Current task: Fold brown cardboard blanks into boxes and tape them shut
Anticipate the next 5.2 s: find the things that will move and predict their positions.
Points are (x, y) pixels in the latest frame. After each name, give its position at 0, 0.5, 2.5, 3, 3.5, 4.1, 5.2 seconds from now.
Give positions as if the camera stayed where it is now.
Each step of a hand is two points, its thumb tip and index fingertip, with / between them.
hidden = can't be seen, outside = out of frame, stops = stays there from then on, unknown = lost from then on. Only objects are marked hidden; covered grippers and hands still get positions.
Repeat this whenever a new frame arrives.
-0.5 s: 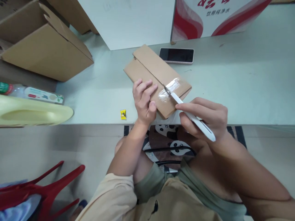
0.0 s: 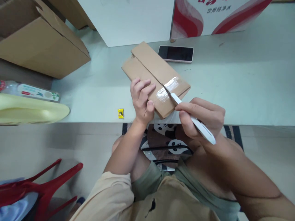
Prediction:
small brown cardboard box: (156, 79) (155, 78) (152, 88) (155, 94) (150, 88) (200, 88) hidden
white utility knife: (190, 115) (230, 92) (194, 88) stops
left hand: (152, 107)/(157, 87) (150, 104)/(153, 88) (116, 100)/(119, 101) unknown
right hand: (181, 110)/(173, 113) (179, 110)/(178, 94) (186, 88)/(185, 93) (204, 90)/(197, 93) (193, 91)/(190, 91) (255, 114)/(248, 119) unknown

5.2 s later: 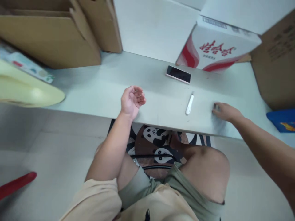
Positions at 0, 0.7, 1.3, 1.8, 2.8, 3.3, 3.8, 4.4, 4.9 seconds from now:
brown cardboard box: (53, 34) (50, 37) (131, 70) (185, 97) (179, 99) (173, 105) (161, 75) (174, 87) (167, 95)
left hand: (132, 82)/(139, 91) (80, 73)/(98, 80) (87, 77)/(99, 80) (148, 86)/(150, 74) (155, 87)/(146, 82) (155, 91)/(156, 86) (138, 83)/(141, 87) (159, 95)/(159, 97) (163, 90)/(159, 75)

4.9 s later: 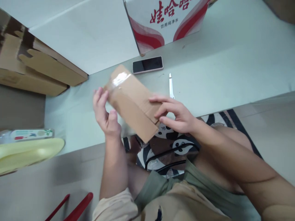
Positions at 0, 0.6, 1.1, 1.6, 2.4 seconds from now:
brown cardboard box: (134, 103) (136, 118) (136, 117) (158, 117) (157, 119)
white utility knife: (171, 86) (171, 86) (174, 84) (185, 90) (157, 109)
left hand: (114, 109)/(109, 92) (111, 114)/(113, 98) (111, 114)/(114, 99) (134, 117)/(135, 102) (137, 118)/(138, 102)
right hand: (159, 119)/(157, 121) (171, 99)/(171, 92) (169, 97)/(171, 89) (176, 101)/(168, 88) (154, 115)/(146, 107)

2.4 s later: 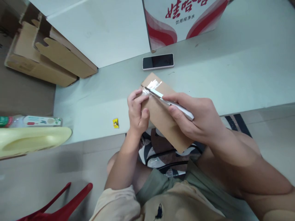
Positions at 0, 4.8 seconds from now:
brown cardboard box: (167, 115) (142, 85)
left hand: (147, 112)/(149, 97) (108, 100)/(114, 96)
right hand: (168, 109)/(159, 101) (208, 83)/(190, 85)

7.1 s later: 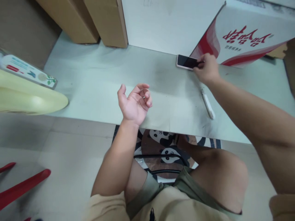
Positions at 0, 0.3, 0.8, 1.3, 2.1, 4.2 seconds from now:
brown cardboard box with several tape strips: (108, 22) (108, 22) (108, 22) (133, 47) (179, 94) (172, 93)
left hand: (117, 80)/(144, 87) (116, 80)/(141, 87) (94, 90)/(106, 85) (98, 90)/(88, 85) (138, 78)/(133, 69) (171, 92)/(181, 81)
right hand: (192, 70)/(193, 67) (169, 95)/(172, 103) (116, 88)/(111, 81) unknown

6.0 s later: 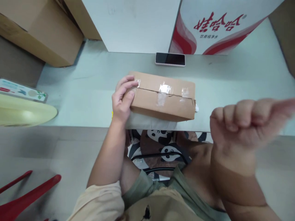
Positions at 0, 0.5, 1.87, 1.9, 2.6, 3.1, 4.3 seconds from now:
brown cardboard box with several tape strips: (161, 97) (151, 80) (159, 85) (159, 85) (166, 86) (167, 84) (168, 82)
white utility knife: (197, 107) (197, 107) (197, 107) (197, 107) (202, 91) (196, 124) (225, 109)
left hand: (136, 94)/(137, 87) (111, 88)/(113, 81) (154, 119)/(156, 96) (154, 119)/(157, 96) (163, 113)/(160, 96) (165, 113)/(163, 99) (162, 115)/(161, 101)
right hand: outside/(251, 129) (186, 95)/(182, 91) (177, 119)/(171, 106) (178, 119)/(172, 104) (205, 96)/(195, 90) (191, 124)/(179, 121) (219, 118)/(206, 112)

